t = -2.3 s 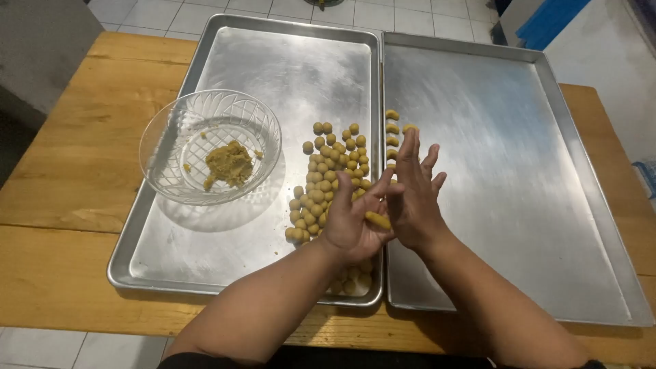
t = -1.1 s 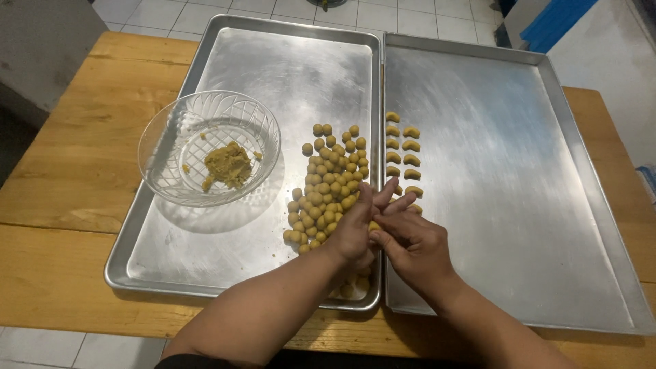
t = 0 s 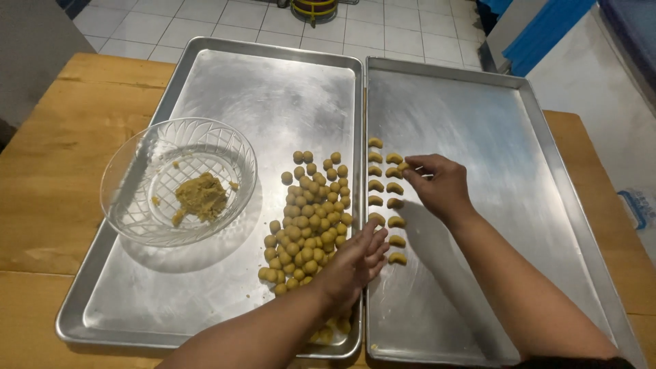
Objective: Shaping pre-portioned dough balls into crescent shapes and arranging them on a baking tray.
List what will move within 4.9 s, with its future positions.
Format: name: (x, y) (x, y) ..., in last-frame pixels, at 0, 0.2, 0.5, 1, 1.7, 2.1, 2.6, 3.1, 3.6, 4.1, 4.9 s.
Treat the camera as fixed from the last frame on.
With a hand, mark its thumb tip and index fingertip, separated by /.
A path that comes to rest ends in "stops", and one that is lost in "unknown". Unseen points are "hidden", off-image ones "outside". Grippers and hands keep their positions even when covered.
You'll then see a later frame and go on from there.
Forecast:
yellow dough piece: (404, 166) (402, 147) (395, 143) stops
yellow dough piece: hidden hidden hidden hidden hidden hidden (344, 230) (353, 268) hidden hidden (362, 263)
left hand: (370, 226)/(377, 218) (369, 231)/(372, 226) (377, 244)/(380, 237) (381, 249)/(385, 238) (315, 198)/(324, 189) (306, 191)/(315, 184) (317, 194)/(327, 185) (316, 206)/(368, 215) (317, 226)/(385, 200) (316, 220)/(394, 205) (308, 229)/(371, 205)
right hand: (404, 172)/(405, 160) (402, 150)/(404, 141) (392, 149)/(397, 139) (390, 150)/(392, 140) (401, 191)/(399, 176) (349, 259)/(345, 242) (345, 238)/(343, 224) (357, 244)/(350, 191) (339, 292)/(369, 193) (335, 304)/(366, 205) (373, 239)/(413, 179)

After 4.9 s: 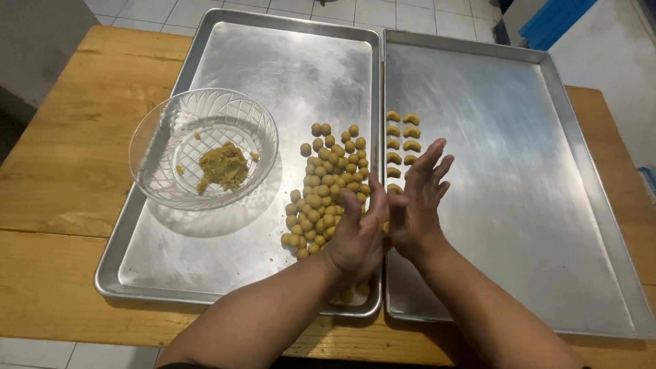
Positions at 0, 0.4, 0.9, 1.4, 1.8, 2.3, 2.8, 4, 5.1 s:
yellow dough piece: (385, 227) (383, 227) (379, 227) (376, 227) (377, 228) (393, 236) (402, 233) (432, 123) (429, 123)
left hand: (335, 191)/(393, 173) (335, 194)/(383, 172) (338, 197)/(387, 173) (338, 183)/(397, 172) (323, 182)/(373, 172) (379, 195)/(386, 170) (383, 205)/(381, 182) (412, 227)/(393, 200) (410, 228)/(393, 202)
right hand: (398, 202)/(436, 146) (383, 217)/(423, 151) (383, 214)/(425, 150) (382, 220)/(417, 148) (374, 243)/(386, 211) (390, 238)/(386, 224) (402, 239)/(397, 225) (432, 131)/(437, 117) (415, 124)/(412, 116)

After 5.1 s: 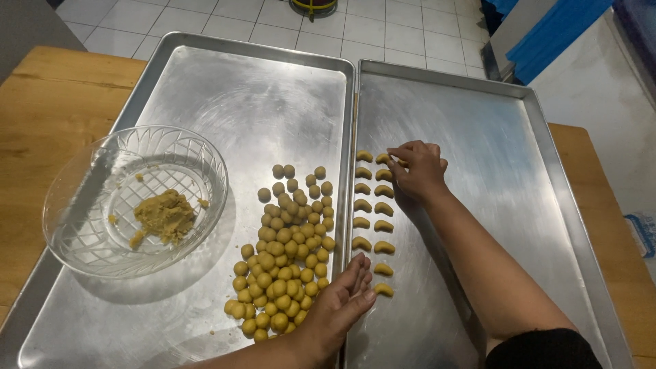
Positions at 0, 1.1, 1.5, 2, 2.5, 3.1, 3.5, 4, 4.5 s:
left hand: (373, 295)/(359, 255) (282, 225)/(293, 208) (246, 205)/(263, 191) (263, 210)/(281, 199) (311, 231)/(350, 226) (263, 231)/(344, 215) (270, 256)/(349, 231) (273, 257)/(355, 255) (277, 273)/(348, 249)
right hand: (390, 162)/(387, 153) (332, 272)/(324, 256) (285, 317)/(282, 271) (308, 301)/(325, 288) (307, 299)/(311, 277) (302, 330)/(327, 234) outside/(316, 258) outside/(315, 266) (304, 353)/(344, 247)

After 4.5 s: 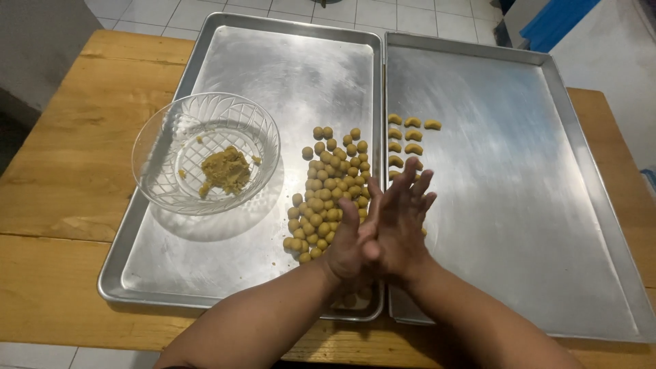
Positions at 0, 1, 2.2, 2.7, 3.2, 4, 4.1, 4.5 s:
yellow dough piece: hidden hidden (384, 243) (390, 244) (445, 155) (432, 140) stops
left hand: (337, 199)/(393, 182) (334, 201)/(382, 175) (356, 196)/(380, 170) (379, 212)/(377, 186) (416, 232)/(405, 205) (414, 239)/(398, 210) stops
right hand: (363, 259)/(394, 174) (381, 229)/(416, 159) (386, 254)/(385, 235) (387, 252)/(386, 236) (443, 158)/(446, 155) (429, 143)/(434, 138) stops

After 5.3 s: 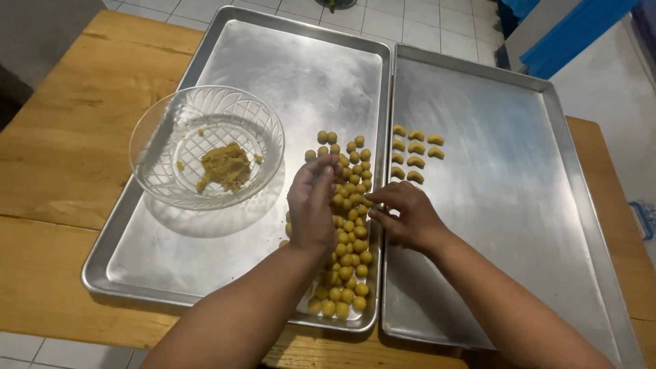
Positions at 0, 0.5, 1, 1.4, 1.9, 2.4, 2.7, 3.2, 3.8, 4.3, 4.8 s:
yellow dough piece: hidden hidden (349, 202) (366, 241) hidden hidden hidden (393, 244) (384, 243) stops
left hand: (330, 169)/(334, 158) (308, 154)/(312, 147) (335, 162)/(346, 157) (339, 177)/(387, 198) (354, 192)/(410, 187) (350, 205)/(405, 186) (342, 208)/(389, 187) (346, 209)/(395, 186) (348, 218)/(397, 192) (330, 195)/(393, 192) (335, 196)/(384, 181)
right hand: (370, 212)/(366, 198) (342, 210)/(339, 189) (352, 210)/(353, 196) (396, 213)/(381, 175) (376, 253)/(405, 166) (366, 275)/(405, 192) (400, 227)/(435, 170) (406, 222)/(436, 166) (377, 235)/(423, 179) (422, 226)/(446, 160) (378, 253)/(381, 234)

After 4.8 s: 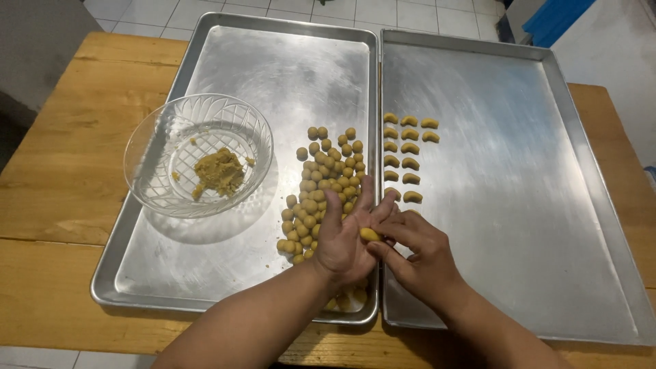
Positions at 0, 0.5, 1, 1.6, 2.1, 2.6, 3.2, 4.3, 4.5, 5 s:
yellow dough piece: (370, 235) (383, 247) (443, 180) (432, 149) stops
left hand: (322, 192)/(374, 172) (368, 210)/(374, 184) (379, 216)/(394, 200) (391, 222)/(388, 208) (390, 219)/(388, 207) (373, 201)/(373, 186) (308, 161)/(311, 150) (326, 175)/(374, 195) (317, 181)/(364, 195) (329, 191)/(403, 203)
right hand: (372, 245)/(373, 226) (377, 253)/(375, 242) (437, 186)/(439, 181) (427, 153)/(433, 151) (428, 158)/(436, 150) (433, 162)/(440, 153) (349, 205)/(337, 187) (384, 214)/(365, 166) (338, 292)/(335, 203) (346, 309)/(365, 213)

